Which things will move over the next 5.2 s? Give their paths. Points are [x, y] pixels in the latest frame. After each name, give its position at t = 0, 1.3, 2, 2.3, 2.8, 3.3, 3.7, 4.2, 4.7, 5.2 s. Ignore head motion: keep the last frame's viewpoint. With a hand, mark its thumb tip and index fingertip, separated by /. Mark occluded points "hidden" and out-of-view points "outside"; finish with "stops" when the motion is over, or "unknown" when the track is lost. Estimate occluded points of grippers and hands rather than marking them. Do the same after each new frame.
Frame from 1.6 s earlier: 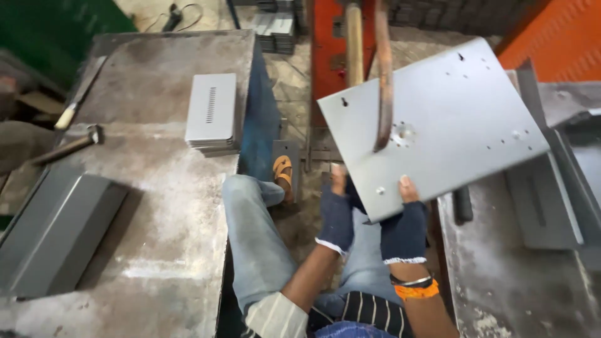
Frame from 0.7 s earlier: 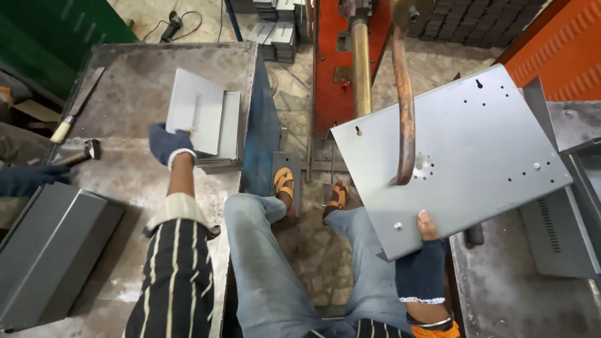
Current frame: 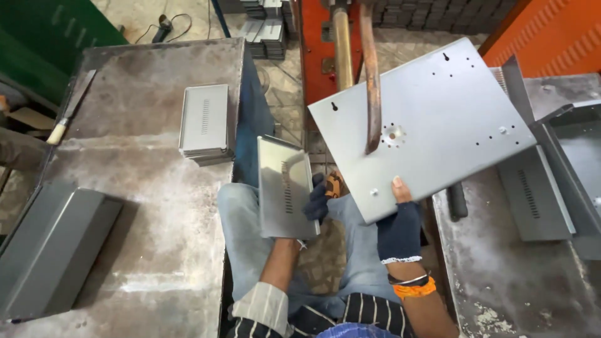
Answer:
gray metal enclosure body with holes: [421, 127] [419, 108] [411, 80] [415, 81] [422, 94] [416, 113] [415, 117] [418, 108] [422, 106] [429, 102]
small gray vented metal panel: [286, 188] [339, 149] [336, 104] [338, 104] [344, 117] [379, 185] [404, 188] [405, 180] [406, 180] [410, 181]
left hand: [293, 179]/[315, 179] [365, 204]/[326, 144] [367, 170]/[324, 113] [367, 170]/[326, 110] [367, 179]/[333, 124] [312, 144]/[310, 121] [339, 154]/[350, 135] [342, 156]/[350, 139] stops
right hand: [399, 183]/[395, 172] [401, 176]/[397, 165] [394, 134]/[389, 127] [395, 132]/[390, 124] [398, 145]/[394, 135] [439, 166]/[426, 153] [464, 152]/[444, 140] [467, 148]/[449, 139] [470, 145]/[454, 135] [477, 144]/[455, 133]

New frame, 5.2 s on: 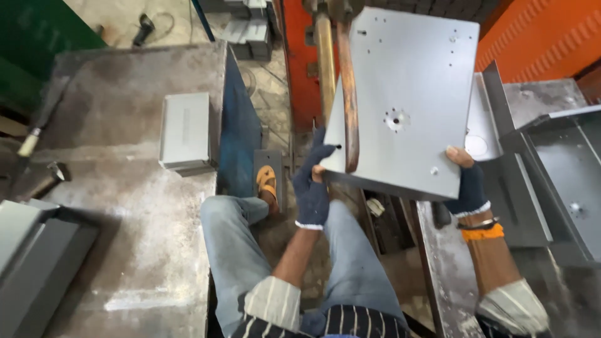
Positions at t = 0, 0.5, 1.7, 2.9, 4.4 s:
gray metal enclosure body with holes: [404, 108] [398, 107] [366, 110] [335, 107] [355, 158]
small gray vented metal panel: [385, 189] [398, 181] [363, 188] [320, 182] [319, 218]
ball-peen hammer with wooden handle: [447, 148] [447, 148] [447, 148] [447, 148] [420, 231]
left hand: [319, 162]/[331, 148] [346, 174]/[337, 146] [309, 183]/[298, 152] [276, 169]/[267, 162] [319, 209]/[296, 189]
right hand: [451, 148]/[431, 138] [452, 131]/[429, 125] [416, 143]/[430, 125] [384, 147]/[369, 135] [414, 214]/[418, 203]

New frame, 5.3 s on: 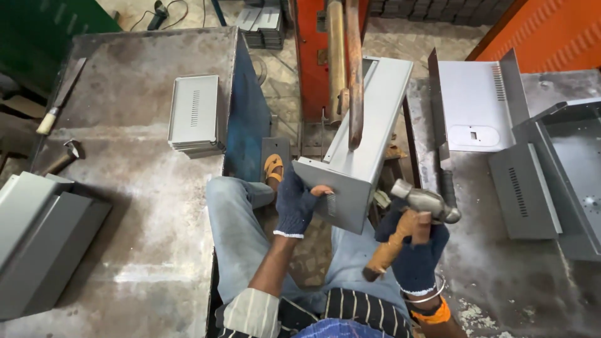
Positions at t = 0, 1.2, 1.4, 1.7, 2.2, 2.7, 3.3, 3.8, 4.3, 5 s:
gray metal enclosure body with holes: [366, 131] [362, 124] [372, 118] [376, 143] [427, 124] [433, 117] [437, 121] [425, 114] [430, 116] [400, 187]
small gray vented metal panel: [332, 197] [320, 186] [316, 175] [313, 160] [333, 148] [337, 151] [339, 155] [332, 149] [335, 149] [311, 192]
ball-peen hammer with wooden handle: [404, 230] [445, 165] [453, 139] [459, 123] stops
left hand: [330, 186]/[309, 167] [314, 174]/[290, 153] [307, 158]/[283, 134] [317, 150]/[295, 117] [338, 151]/[327, 106] [341, 152]/[332, 108] [342, 154]/[329, 113] [300, 116]/[332, 106] [304, 96]/[341, 96] [259, 166]/[285, 158]
right hand: [407, 210]/[393, 198] [438, 147]/[437, 155] [455, 133]/[464, 129] [408, 117]/[409, 100] [384, 100]/[399, 117] [388, 97]/[410, 114] [387, 105]/[408, 120] [380, 88]/[398, 98] [384, 82]/[401, 95] [397, 141]/[410, 171]

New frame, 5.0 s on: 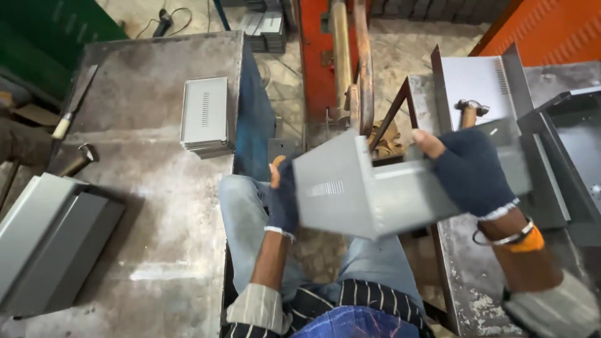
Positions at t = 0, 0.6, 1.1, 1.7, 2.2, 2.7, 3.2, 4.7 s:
gray metal enclosure body with holes: [418, 183] [350, 187] [288, 110] [289, 105] [293, 115] [298, 103] [303, 106] [346, 204]
small gray vented metal panel: [329, 188] [394, 202] [378, 132] [381, 124] [384, 129] [388, 111] [390, 123] [441, 199]
left hand: [276, 163]/[301, 156] [326, 151]/[309, 179] [336, 96]/[320, 103] [333, 88]/[320, 95] [338, 96]/[325, 101] [344, 78]/[334, 80] [348, 84]/[339, 83] [396, 171]/[372, 186]
right hand: [417, 136]/[429, 166] [475, 173]/[440, 158] [366, 149]/[382, 104] [365, 144]/[380, 105] [369, 143]/[380, 110] [388, 108]/[384, 94] [393, 113]/[392, 101] [465, 176]/[432, 159]

